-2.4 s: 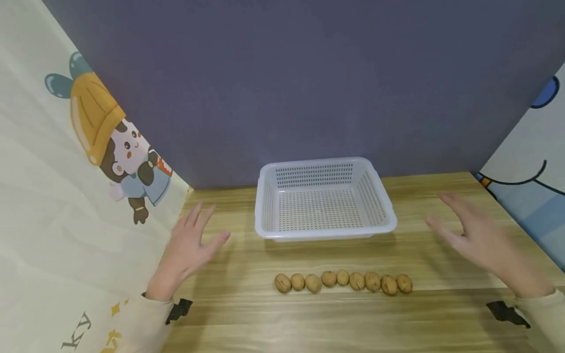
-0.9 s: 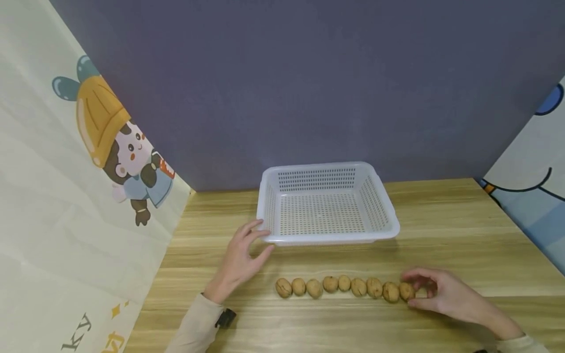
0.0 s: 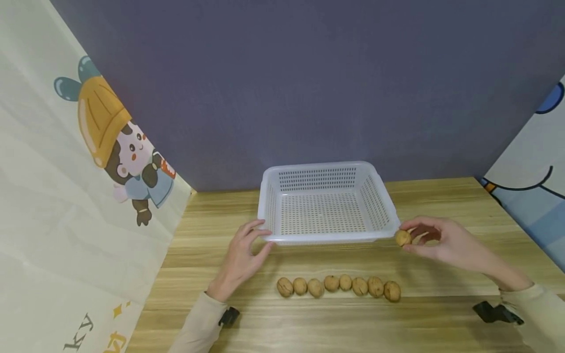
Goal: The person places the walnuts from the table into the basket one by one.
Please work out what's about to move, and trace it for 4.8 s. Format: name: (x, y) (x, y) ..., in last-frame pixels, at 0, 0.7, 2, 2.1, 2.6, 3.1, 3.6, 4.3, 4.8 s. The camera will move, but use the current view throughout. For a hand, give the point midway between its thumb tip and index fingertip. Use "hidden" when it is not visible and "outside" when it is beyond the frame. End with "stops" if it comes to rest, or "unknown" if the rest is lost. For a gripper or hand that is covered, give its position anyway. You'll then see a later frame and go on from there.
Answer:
brown walnut: (403, 237) (365, 180) (332, 183) (332, 186) (333, 195) stops
right hand: (408, 242) (369, 181) (334, 184) (334, 186) (336, 195) (336, 175) (344, 165) (368, 226) (383, 265)

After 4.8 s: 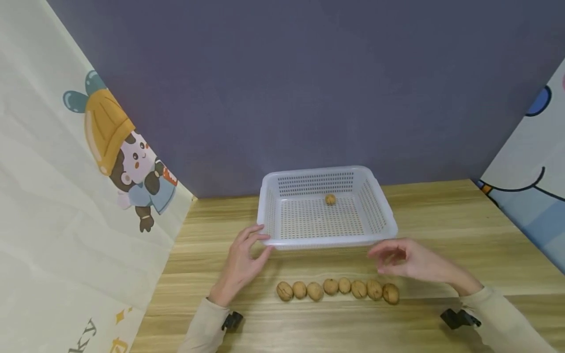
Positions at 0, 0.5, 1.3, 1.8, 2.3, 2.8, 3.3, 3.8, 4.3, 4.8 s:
brown walnut: (390, 293) (390, 293) (391, 296) (385, 272) (373, 236) (348, 205) (327, 170) (313, 168) (310, 185) (309, 199)
right hand: (379, 267) (388, 288) (394, 297) (391, 272) (378, 235) (353, 205) (331, 170) (317, 167) (312, 184) (311, 200)

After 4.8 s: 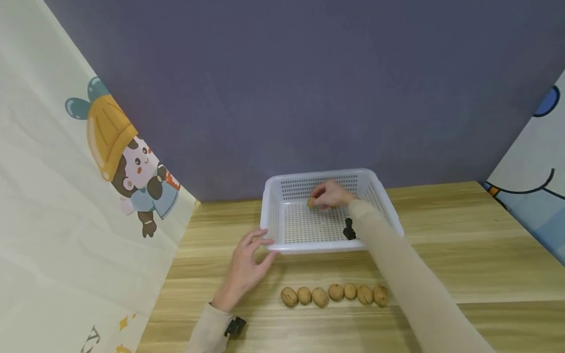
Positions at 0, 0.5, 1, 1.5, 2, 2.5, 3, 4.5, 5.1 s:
brown walnut: (380, 296) (380, 296) (380, 296) (380, 296) (380, 296) (380, 296) (380, 296) (386, 269) (374, 205)
right hand: (314, 203) (315, 206) (318, 187) (346, 192) (367, 234) (377, 270) (383, 283) (390, 271) (379, 206)

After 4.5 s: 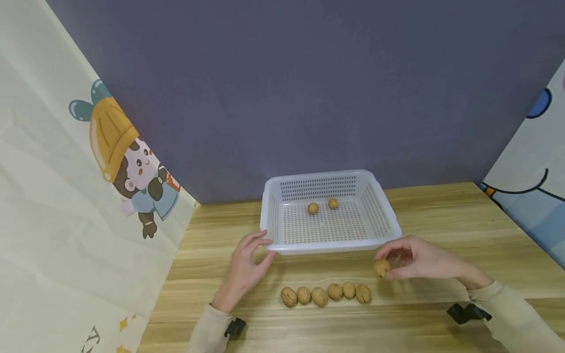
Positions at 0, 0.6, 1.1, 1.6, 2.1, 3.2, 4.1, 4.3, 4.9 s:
brown walnut: (382, 268) (371, 205) (347, 177) (332, 171) (329, 185) (324, 208) stops
right hand: (387, 269) (375, 206) (351, 176) (336, 169) (330, 186) (325, 209) (337, 188) (341, 201) (355, 258)

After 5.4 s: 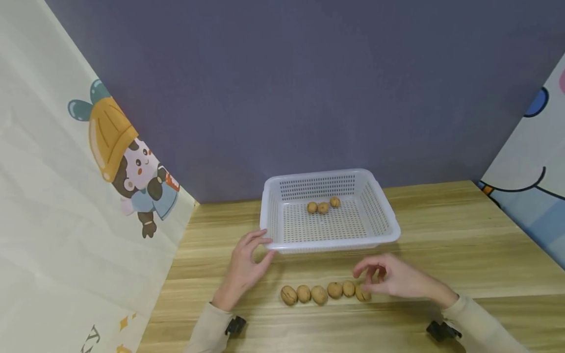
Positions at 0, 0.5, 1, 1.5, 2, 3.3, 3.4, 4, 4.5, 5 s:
brown walnut: (363, 292) (362, 292) (363, 293) (365, 271) (359, 243) (320, 166) (319, 166) (324, 180) (322, 192) (320, 198)
right hand: (362, 286) (366, 293) (366, 296) (370, 274) (365, 244) (324, 164) (323, 164) (326, 178) (324, 191) (322, 197)

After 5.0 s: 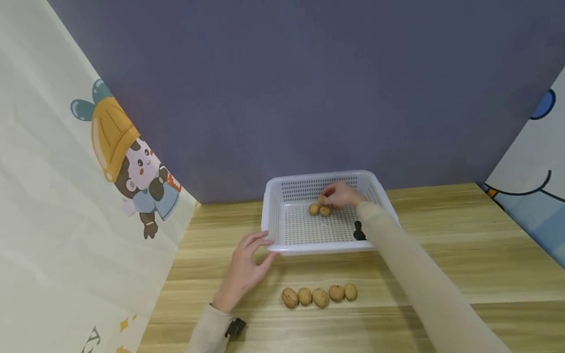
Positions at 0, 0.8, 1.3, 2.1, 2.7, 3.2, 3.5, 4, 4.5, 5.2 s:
brown walnut: (350, 292) (350, 292) (350, 292) (350, 292) (350, 292) (350, 292) (352, 294) (352, 296) (353, 285) (343, 235)
right hand: (324, 198) (323, 191) (326, 190) (336, 256) (341, 290) (348, 292) (352, 300) (355, 302) (356, 290) (347, 240)

